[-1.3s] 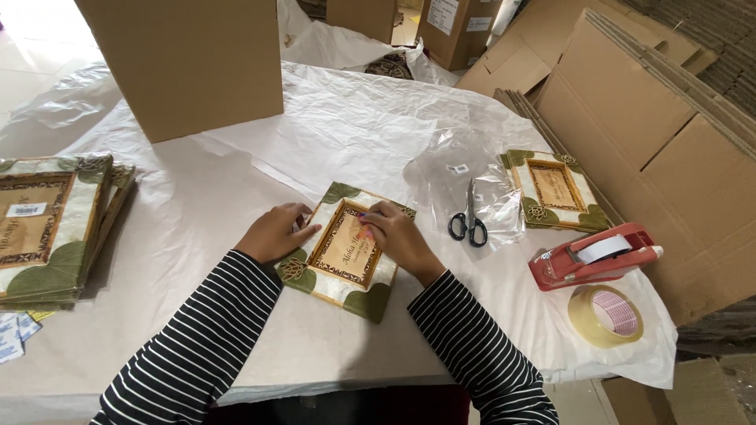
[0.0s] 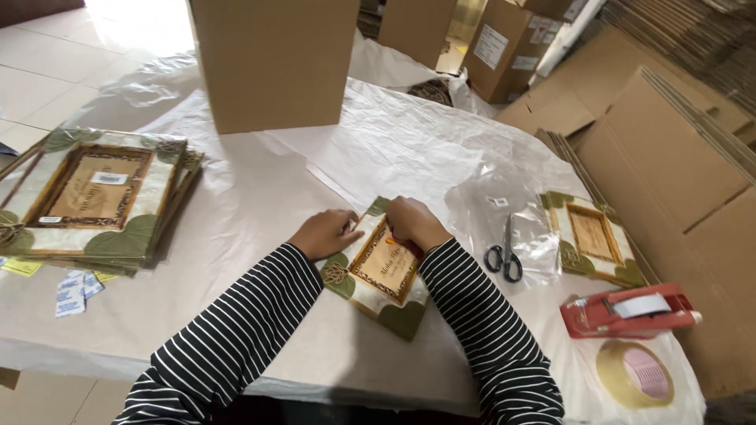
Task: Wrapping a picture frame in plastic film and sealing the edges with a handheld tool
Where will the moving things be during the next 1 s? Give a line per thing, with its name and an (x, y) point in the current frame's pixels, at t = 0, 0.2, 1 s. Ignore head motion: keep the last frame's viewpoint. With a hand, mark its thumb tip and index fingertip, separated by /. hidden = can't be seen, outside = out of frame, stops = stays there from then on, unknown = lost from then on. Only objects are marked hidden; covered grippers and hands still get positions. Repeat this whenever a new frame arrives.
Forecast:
small pink and orange patterned cloth: (399, 243) (404, 251) (387, 256)
left hand: (359, 238)/(357, 225) (363, 238)/(361, 227) (291, 298)/(306, 275)
right hand: (397, 231)/(394, 223) (395, 249)/(392, 238) (384, 237)/(367, 218)

